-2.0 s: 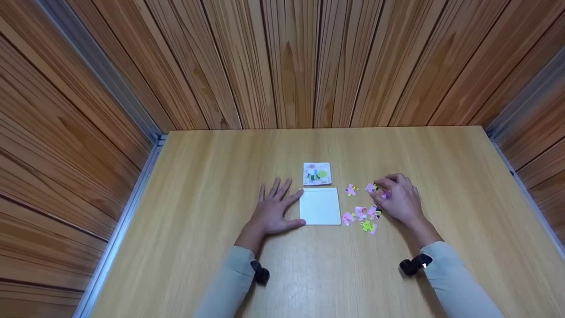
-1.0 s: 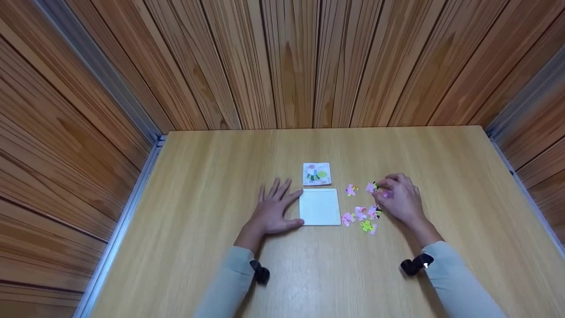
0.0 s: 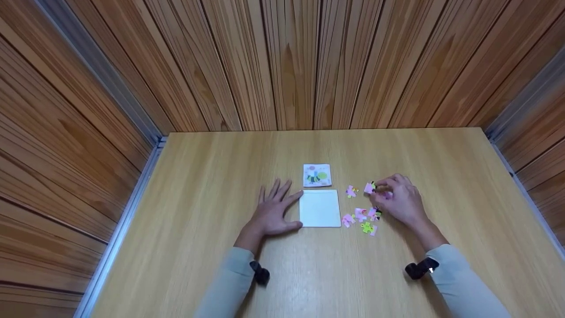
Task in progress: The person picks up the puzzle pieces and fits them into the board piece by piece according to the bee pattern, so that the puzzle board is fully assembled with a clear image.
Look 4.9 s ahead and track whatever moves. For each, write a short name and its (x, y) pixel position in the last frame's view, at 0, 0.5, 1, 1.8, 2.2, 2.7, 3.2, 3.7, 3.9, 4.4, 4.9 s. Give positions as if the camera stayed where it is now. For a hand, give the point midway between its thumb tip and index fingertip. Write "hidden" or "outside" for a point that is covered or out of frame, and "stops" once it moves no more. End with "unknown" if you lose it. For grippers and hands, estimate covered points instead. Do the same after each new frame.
pink puzzle piece with black and yellow stripes: (370, 188) (362, 193) (351, 197) (328, 210) (318, 213) (311, 216) stops
right hand: (379, 191) (372, 196) (359, 201) (335, 212) (324, 216) (318, 219) stops

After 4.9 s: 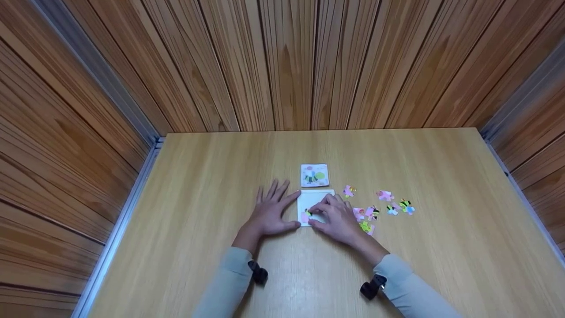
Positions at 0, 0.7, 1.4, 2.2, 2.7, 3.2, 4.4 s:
right hand: (312, 218) (321, 215) (342, 204) (365, 198) (365, 210) stops

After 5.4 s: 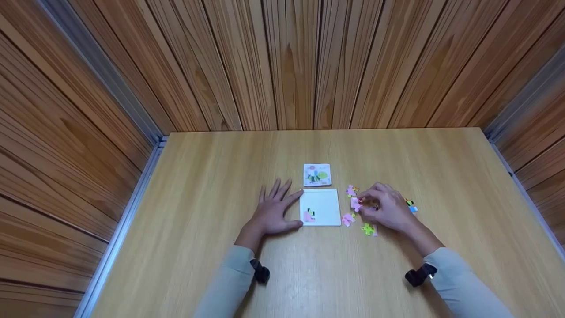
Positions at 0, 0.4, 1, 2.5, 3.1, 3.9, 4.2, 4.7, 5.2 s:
pale pink corner puzzle piece: (356, 204) (348, 203) (333, 204) (310, 198) stops
right hand: (364, 206) (355, 204) (339, 204) (316, 199) (314, 199) (315, 199) (315, 199) (318, 198) (330, 195)

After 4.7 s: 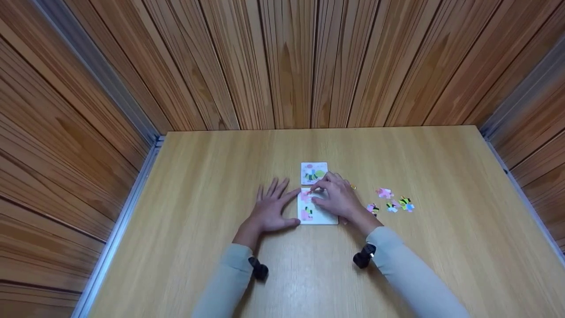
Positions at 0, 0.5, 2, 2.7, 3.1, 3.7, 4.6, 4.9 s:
right hand: (316, 196) (327, 194) (376, 188) (387, 191) stops

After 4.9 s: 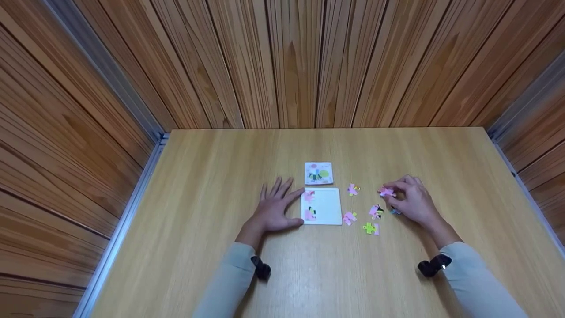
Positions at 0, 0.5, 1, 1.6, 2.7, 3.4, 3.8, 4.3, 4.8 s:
pink puzzle piece with dark pink patch: (387, 192) (379, 192) (366, 192) (351, 192) (323, 194) (319, 195) stops
right hand: (389, 193) (380, 192) (368, 194) (352, 194) (326, 195) (322, 196) stops

